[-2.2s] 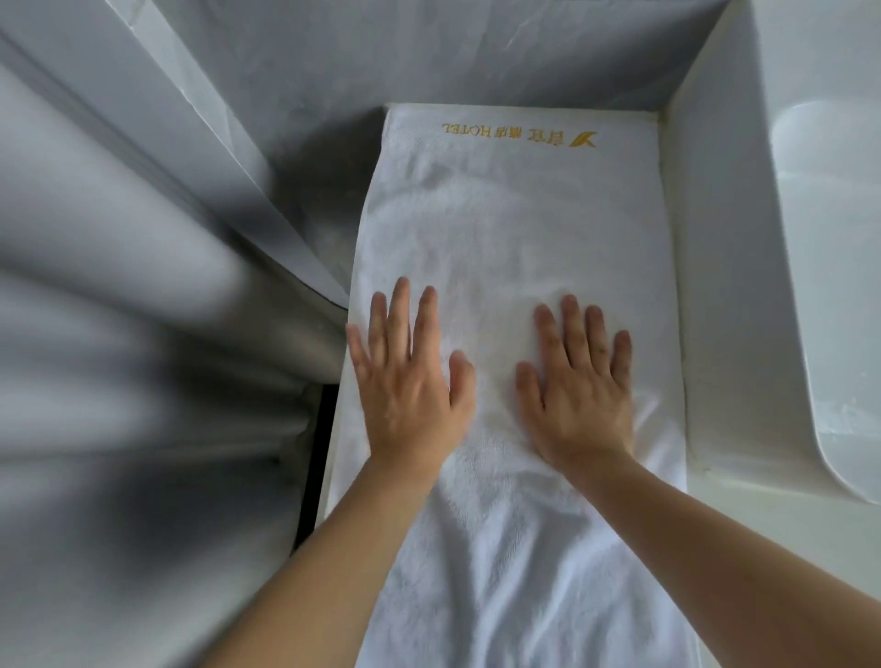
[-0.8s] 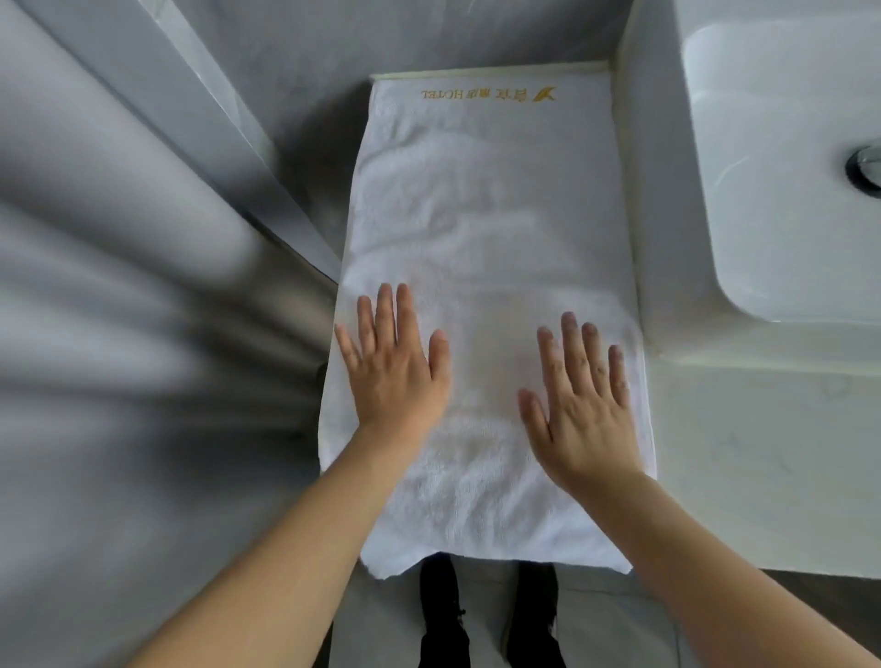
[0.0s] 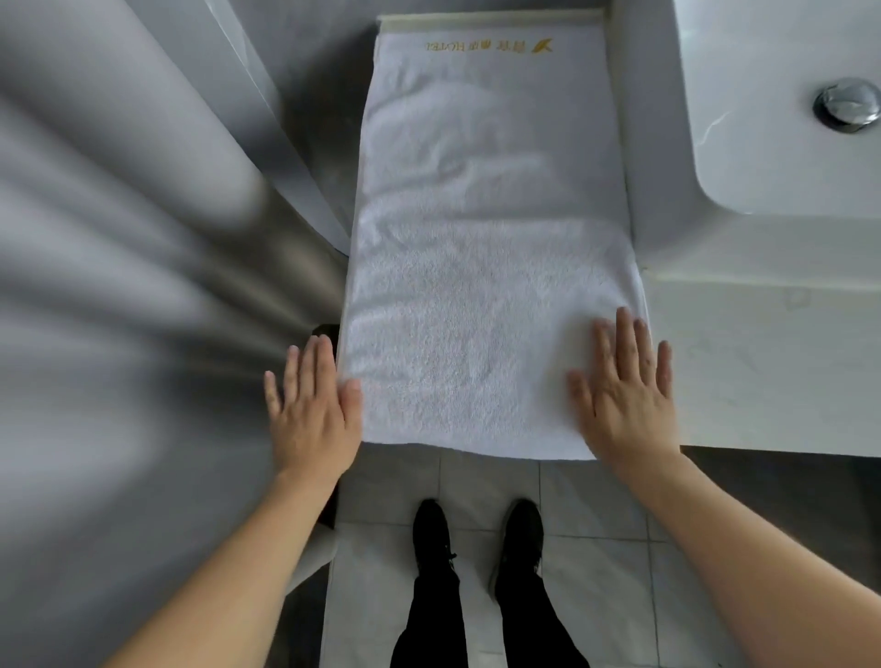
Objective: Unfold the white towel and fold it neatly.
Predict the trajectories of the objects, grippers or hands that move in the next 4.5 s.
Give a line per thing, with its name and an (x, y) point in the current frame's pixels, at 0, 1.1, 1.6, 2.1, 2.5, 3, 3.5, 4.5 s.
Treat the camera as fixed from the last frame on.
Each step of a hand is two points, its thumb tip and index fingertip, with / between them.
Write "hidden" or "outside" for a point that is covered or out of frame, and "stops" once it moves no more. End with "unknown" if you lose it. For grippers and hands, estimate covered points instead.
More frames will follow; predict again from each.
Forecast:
white hotel towel: (493, 248) (507, 256) (514, 193) (479, 152) (490, 108) (492, 140) (499, 133) (500, 131)
left hand: (351, 379)/(321, 342) (355, 412)/(355, 414) (328, 306)/(332, 277) (304, 115)/(319, 145) (338, 48)/(347, 45) (373, 45)/(378, 52) (386, 10)/(380, 28) (377, 6)/(381, 26)
right hand: (574, 371)/(599, 318) (645, 394)/(657, 436) (691, 288)/(679, 236) (618, 74)/(609, 117) outside/(617, 3) (598, 28)/(601, 42) (585, 8)/(607, 12) (566, 49)/(574, 50)

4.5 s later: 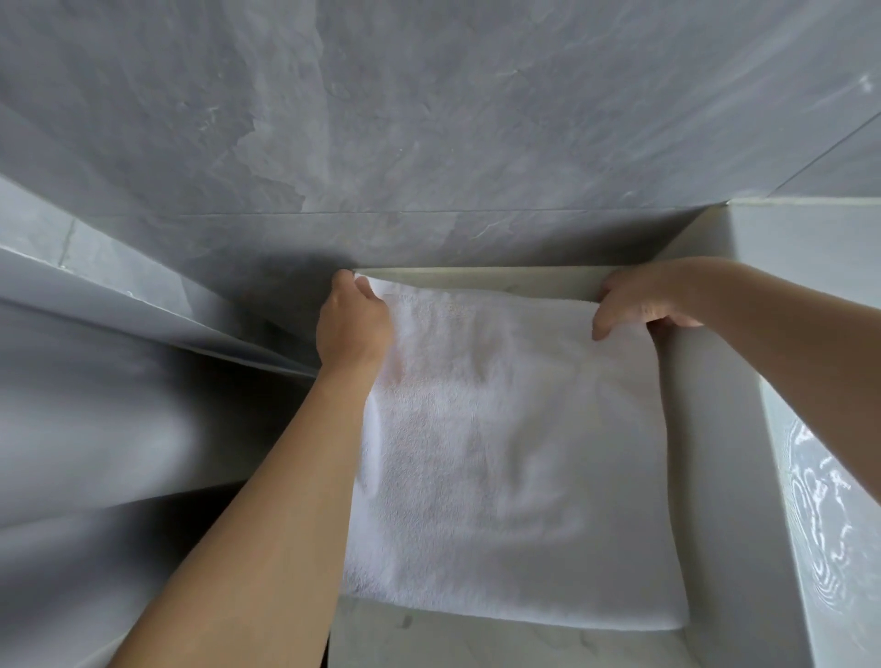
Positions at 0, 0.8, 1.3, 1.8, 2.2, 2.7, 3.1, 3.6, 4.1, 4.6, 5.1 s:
white hotel towel: (516, 448) (508, 450) (514, 449) (515, 443) (517, 443) (512, 435) (514, 429) (518, 425) (509, 429) stops
left hand: (352, 278)/(357, 284) (357, 304)/(355, 304) (482, 302)/(475, 291) (479, 285)/(471, 286) (477, 291)/(453, 295) (461, 282)/(447, 290) (477, 354)/(476, 313) (392, 358)/(347, 348) (395, 360)/(385, 342) (379, 346)/(356, 326) (399, 308)/(361, 281)
right hand: (595, 338)/(602, 319) (614, 288)/(607, 265) (559, 306)/(565, 292) (560, 289)/(572, 287) (549, 292)/(574, 274) (544, 318)/(554, 282) (535, 330)/(541, 286) (510, 356)/(549, 288) (488, 384)/(550, 276) (534, 332)/(555, 284) (536, 332)/(580, 281)

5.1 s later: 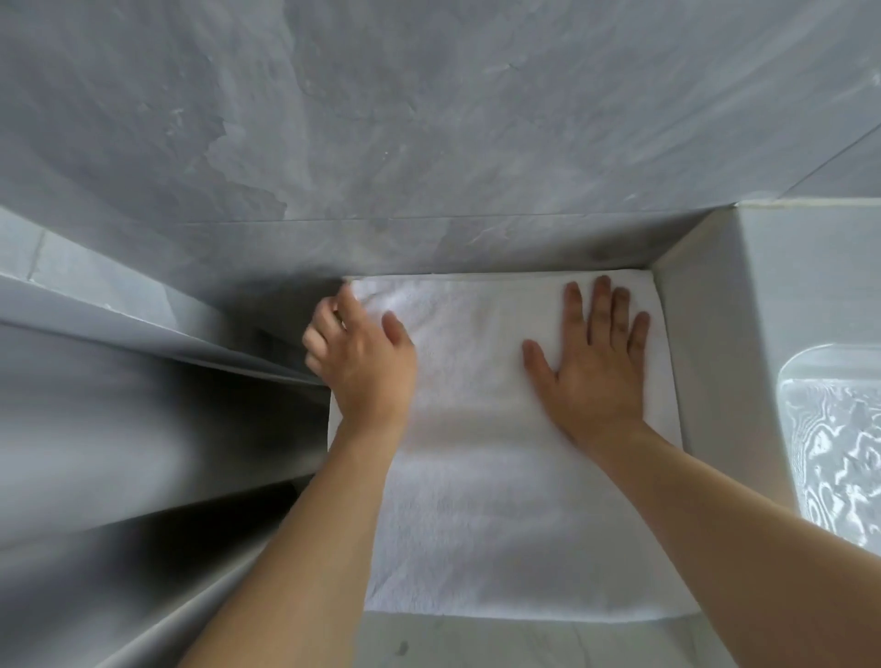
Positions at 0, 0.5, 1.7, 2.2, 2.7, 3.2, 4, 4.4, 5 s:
white hotel towel: (509, 441) (520, 432) (507, 436) (505, 451) (506, 444) (507, 436) (506, 446) (506, 450) (507, 462)
left hand: (390, 317)/(351, 289) (365, 272)/(355, 275) (486, 362)/(464, 299) (481, 433)/(452, 369) (404, 380)/(349, 338) (425, 332)/(392, 286) (454, 474)/(424, 404) (453, 471)/(422, 399) (490, 538)/(451, 459)
right hand: (534, 340)/(579, 286) (524, 352)/(527, 296) (562, 380)/(592, 327) (544, 386)/(568, 327) (556, 378)/(588, 323) (557, 377)/(586, 322) (532, 421)/(536, 374) (569, 507)/(590, 440) (558, 530)/(572, 452)

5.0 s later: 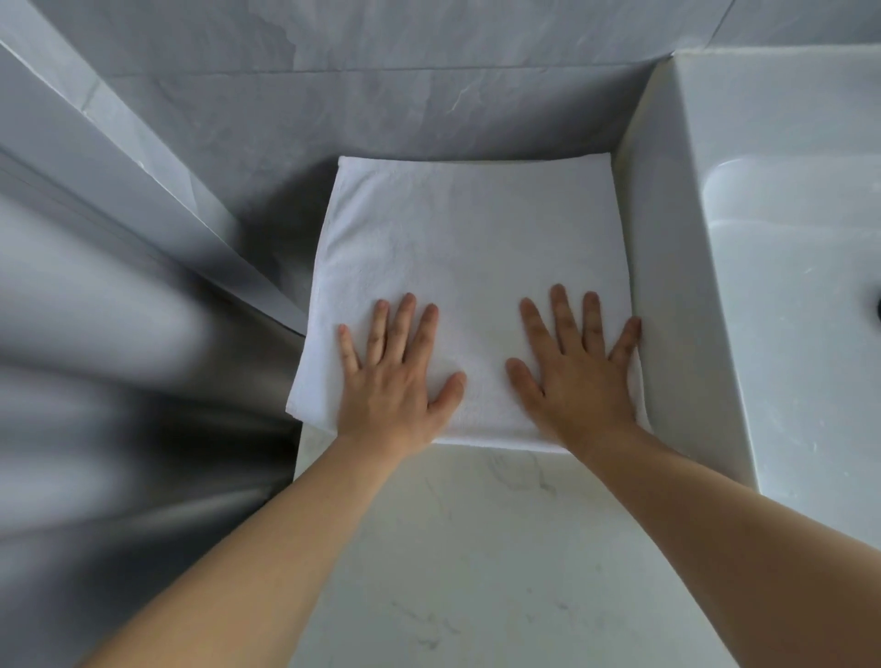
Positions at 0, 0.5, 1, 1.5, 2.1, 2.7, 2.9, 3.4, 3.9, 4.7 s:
white hotel towel: (475, 300) (470, 296) (471, 296) (476, 296) (474, 296) (469, 298) (468, 302) (458, 334) (473, 303) (490, 288)
left hand: (457, 369)/(426, 304) (515, 378)/(491, 319) (355, 376)/(321, 331) (417, 258)/(388, 215) (448, 206)/(432, 165) (450, 430)/(422, 336) (450, 436)/(425, 336) (322, 413)/(318, 430) (332, 248)/(327, 260) (350, 221)/(342, 229)
right hand: (518, 357)/(535, 298) (533, 367)/(542, 316) (536, 368)/(544, 317) (538, 369)/(547, 317) (537, 369)/(546, 316) (526, 374)/(538, 320) (504, 457)/(522, 385) (582, 427)/(567, 421) (577, 263)/(566, 267) (590, 225)/(583, 217)

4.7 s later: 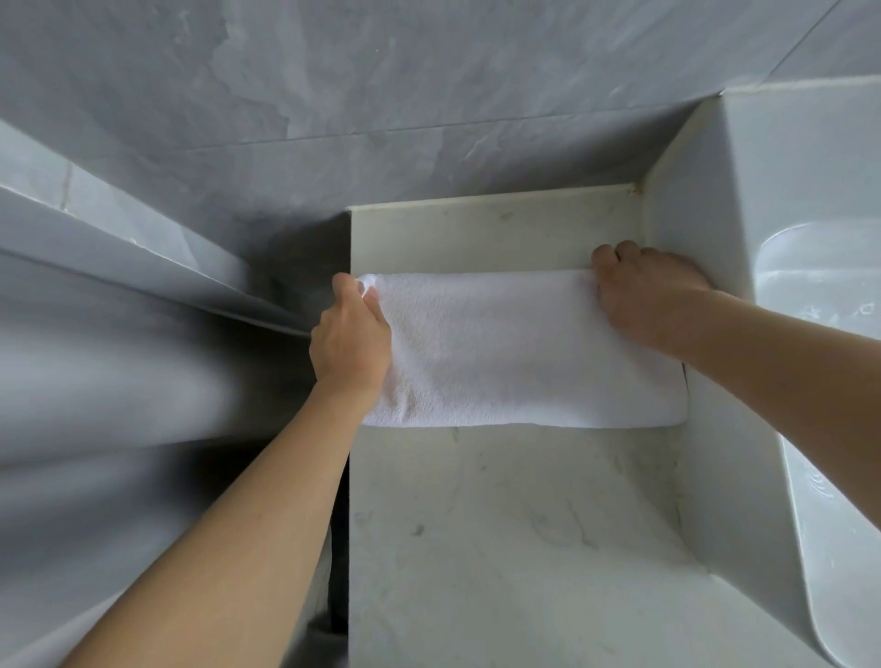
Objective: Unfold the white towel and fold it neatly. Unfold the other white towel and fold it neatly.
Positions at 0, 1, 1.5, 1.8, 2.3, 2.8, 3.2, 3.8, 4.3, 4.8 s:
white hotel towel: (520, 348) (510, 325) (505, 264) (498, 263) (503, 276) stops
left hand: (367, 287)/(358, 292) (480, 333)/(458, 272) (466, 266)/(442, 208) (407, 265)/(363, 215) (403, 258)/(364, 209) (508, 430)/(490, 366) (644, 537)/(616, 468) outside outside outside
right hand: (620, 272)/(611, 258) (537, 324)/(564, 265) (544, 253)/(581, 196) (555, 248)/(585, 195) (564, 262)/(590, 211) (609, 483)/(612, 409) (824, 602)/(839, 521) outside outside outside

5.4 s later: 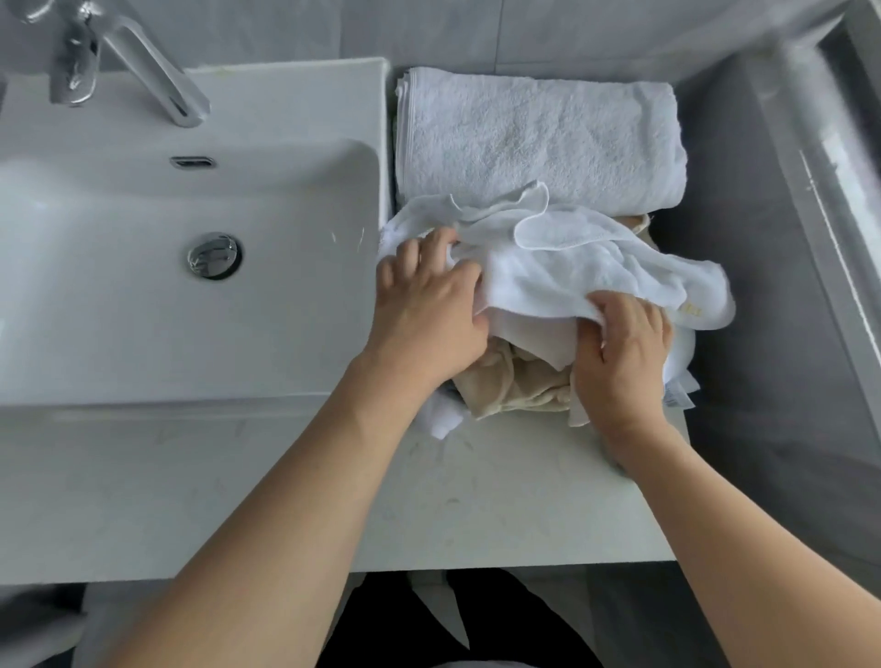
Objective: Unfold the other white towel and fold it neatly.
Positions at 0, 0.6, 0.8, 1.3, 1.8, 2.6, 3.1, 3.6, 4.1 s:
white hotel towel: (551, 259) (533, 301) (566, 263) (446, 394) (355, 363) (9, 381) (119, 416) (132, 401) (70, 364)
left hand: (472, 305)/(467, 278) (541, 416)/(522, 406) (493, 336)/(449, 274) (406, 406)/(404, 417) (206, 366)/(224, 383) outside outside outside outside
right hand: (590, 319)/(586, 310) (610, 274)/(608, 253) (639, 242)/(677, 250) (588, 327)/(570, 314) (312, 392)/(341, 369) outside outside outside outside

